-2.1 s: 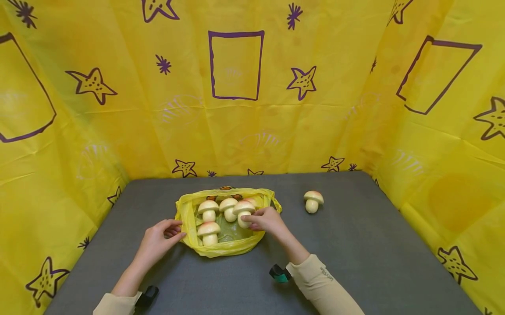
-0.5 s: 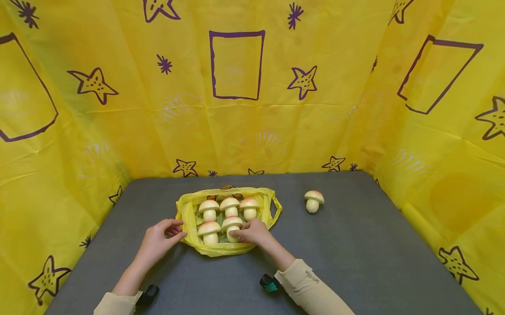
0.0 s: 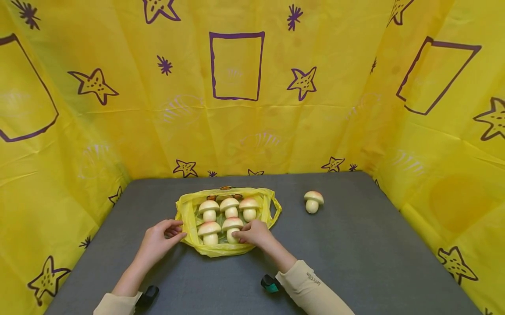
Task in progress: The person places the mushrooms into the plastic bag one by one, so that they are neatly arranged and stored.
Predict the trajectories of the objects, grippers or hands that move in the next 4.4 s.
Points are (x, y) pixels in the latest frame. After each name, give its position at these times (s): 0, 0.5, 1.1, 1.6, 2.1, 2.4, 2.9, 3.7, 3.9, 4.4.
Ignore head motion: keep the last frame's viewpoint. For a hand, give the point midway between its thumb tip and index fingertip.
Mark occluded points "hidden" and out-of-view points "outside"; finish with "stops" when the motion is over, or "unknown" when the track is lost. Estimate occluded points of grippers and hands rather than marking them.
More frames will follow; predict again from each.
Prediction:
right hand: (232, 240) (232, 240) (241, 232) (259, 218) (282, 210) (292, 208) (308, 207) (314, 210) (313, 210) (311, 207)

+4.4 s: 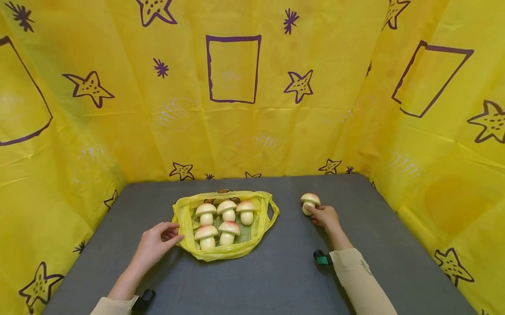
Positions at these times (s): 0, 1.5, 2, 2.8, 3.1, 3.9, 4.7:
cream mushroom with reddish cap: (309, 203) (309, 203) (308, 202) (301, 202) (296, 203) (283, 206) (272, 208)
right hand: (309, 210) (308, 210) (306, 208) (299, 209) (293, 211) (281, 214) (269, 217)

